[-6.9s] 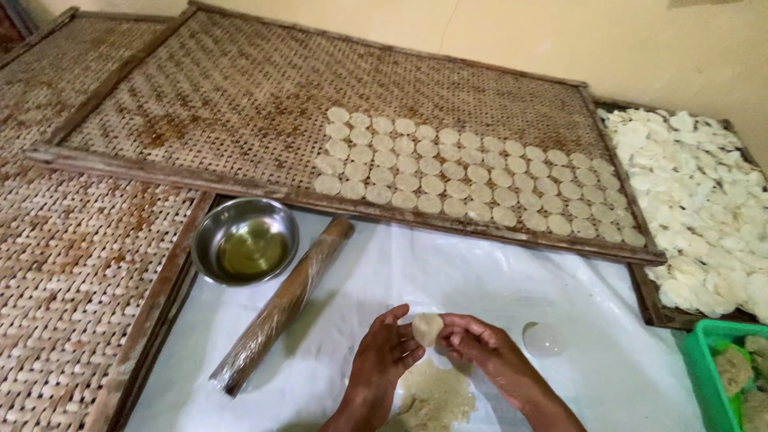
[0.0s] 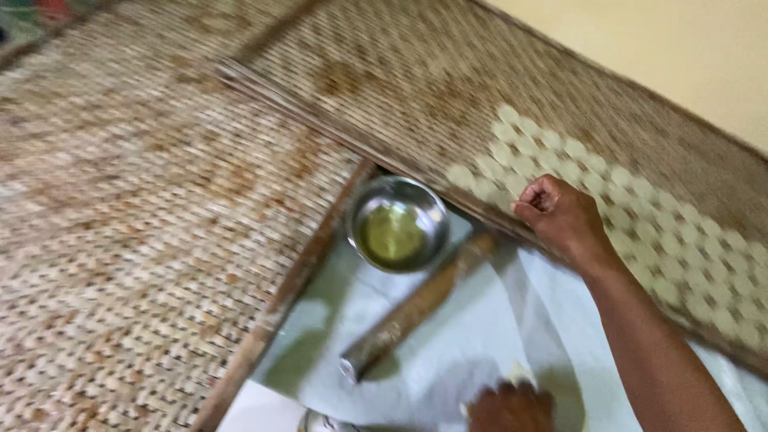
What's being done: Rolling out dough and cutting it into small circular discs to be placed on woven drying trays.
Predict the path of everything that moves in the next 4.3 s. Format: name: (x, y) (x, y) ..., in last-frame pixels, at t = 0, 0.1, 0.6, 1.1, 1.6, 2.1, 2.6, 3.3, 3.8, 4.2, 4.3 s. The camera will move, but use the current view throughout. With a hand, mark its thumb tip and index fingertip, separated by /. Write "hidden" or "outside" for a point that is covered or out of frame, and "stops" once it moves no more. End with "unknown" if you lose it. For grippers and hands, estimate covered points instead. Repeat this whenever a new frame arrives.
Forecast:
left hand: (535, 400)/(532, 401) (530, 417)/(522, 391) (463, 388)/(476, 350) (453, 417)/(447, 396) outside/(550, 427) (518, 391)/(526, 386) (524, 394)/(535, 385) (497, 414)/(505, 390) (502, 421)/(500, 423) outside outside
right hand: (518, 212)/(524, 209) (554, 248)/(564, 249) (600, 430)/(590, 400) outside/(630, 420) outside/(593, 412) (577, 412)/(557, 397) outside outside/(593, 402) outside outside outside

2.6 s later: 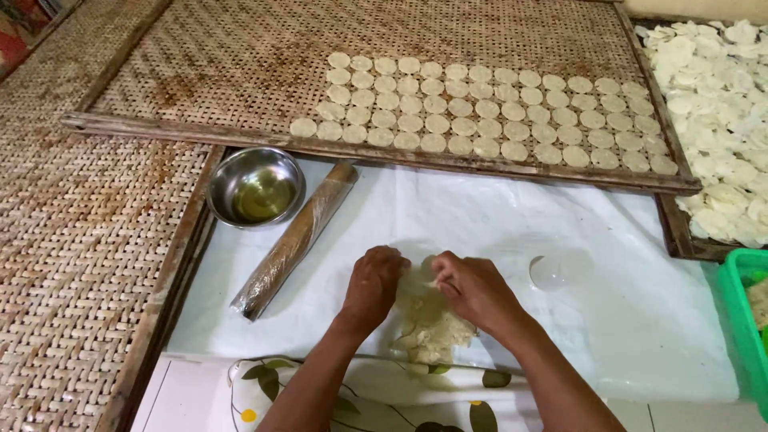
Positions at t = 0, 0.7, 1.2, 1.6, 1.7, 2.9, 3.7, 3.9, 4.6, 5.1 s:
left hand: (398, 273)/(408, 264) (386, 298)/(387, 278) (388, 301)/(387, 303) (410, 306)/(416, 292) (418, 319)/(426, 283) (408, 324)/(411, 313) (387, 303)/(390, 298) (384, 309)/(386, 313) (404, 326)/(407, 320) (422, 316)/(417, 314)
right hand: (441, 288)/(433, 274) (468, 281)/(463, 260) (450, 318)/(451, 304) (435, 318)/(430, 299) (435, 317)/(431, 297) (470, 336)/(475, 328) (436, 326)/(426, 320) (427, 336)/(418, 328) (445, 323)/(441, 311) (468, 302)/(457, 299)

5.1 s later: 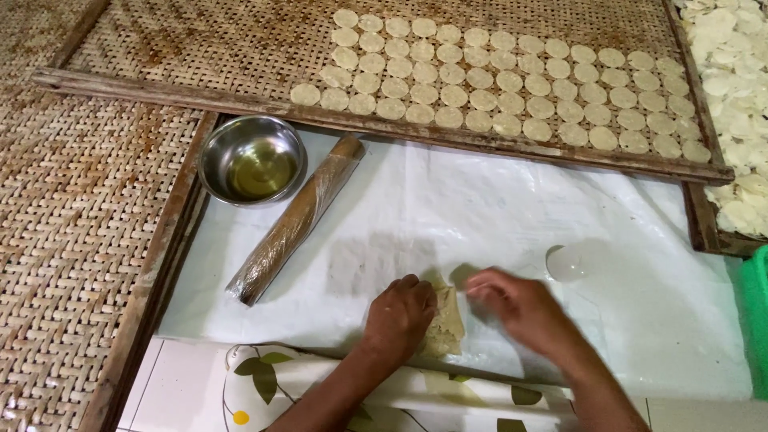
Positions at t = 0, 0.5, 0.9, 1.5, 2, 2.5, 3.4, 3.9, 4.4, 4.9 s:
plastic-wrapped wooden rolling pin: (296, 218) (296, 218) (296, 218) (296, 218) (296, 218) (296, 218) (371, 283) (403, 318) (427, 320) (427, 292)
small translucent plastic cutter cup: (565, 263) (565, 263) (565, 263) (565, 263) (565, 263) (567, 266) (616, 248) stops
left hand: (432, 305)/(427, 303) (392, 280)/(396, 268) (397, 290)/(411, 273) (417, 298)/(426, 296) (429, 294)/(424, 294) (323, 239)/(324, 218) (366, 285)/(388, 247) (392, 327)/(397, 288) (426, 325)/(399, 301) (424, 303)/(424, 260)
right hand: (483, 291)/(470, 287) (453, 289)/(432, 270) (465, 295)/(441, 269) (463, 298)/(452, 297) (445, 306)/(443, 306) (566, 275)/(561, 260) (453, 274)/(444, 234) (484, 309)/(465, 279) (451, 351)/(472, 309) (469, 305)/(475, 294)

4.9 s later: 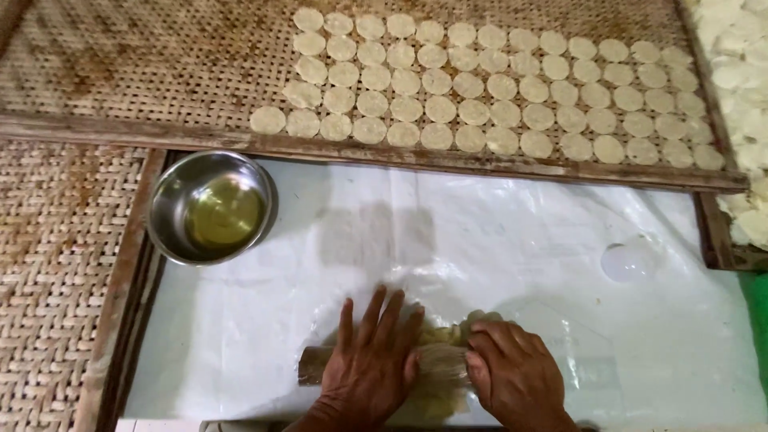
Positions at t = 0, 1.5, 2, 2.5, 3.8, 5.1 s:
plastic-wrapped wooden rolling pin: (420, 366) (428, 351) (422, 400) (336, 294) (345, 291) (348, 295)
sheet of pale dough: (439, 372) (439, 372) (439, 372) (441, 355) (439, 363) (437, 331)
left hand: (416, 357)/(415, 307) (411, 328)/(398, 278) (404, 400)/(410, 354) (334, 323)/(306, 279) (342, 320)/(318, 276) (347, 323)/(325, 276)
right hand: (466, 355)/(471, 341) (464, 330)/(469, 293) (474, 377)/(460, 343) (459, 298)/(440, 279) (429, 428)/(406, 393) (446, 394)/(432, 390)

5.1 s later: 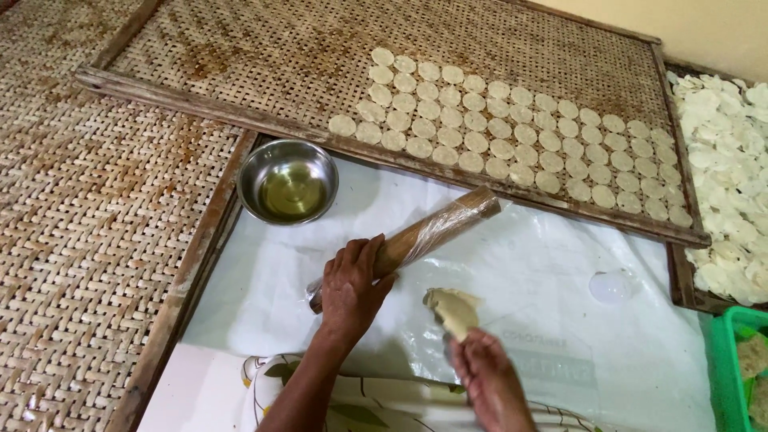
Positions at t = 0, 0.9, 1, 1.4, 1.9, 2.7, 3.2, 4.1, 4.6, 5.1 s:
plastic-wrapped wooden rolling pin: (403, 248) (412, 252) (416, 256) (433, 329) (449, 341) (466, 275) (460, 302) (446, 333) (448, 326) (462, 291)
left hand: (389, 280)/(379, 236) (394, 283)/(387, 240) (396, 286)/(392, 243) (417, 340)/(433, 306) (422, 311)/(415, 299) (423, 234)/(453, 185) (437, 277)/(425, 249) (413, 353)/(414, 305) (408, 324)/(434, 296) (438, 268)/(446, 222)
right hand: (470, 346)/(453, 349) (452, 353)/(441, 327) (448, 381)/(442, 348) (471, 362)/(473, 305) (471, 376)/(495, 328) (507, 260)/(505, 241) (499, 300)/(507, 261) (488, 363)/(512, 317) (500, 355)/(500, 318) (509, 281)/(505, 254)

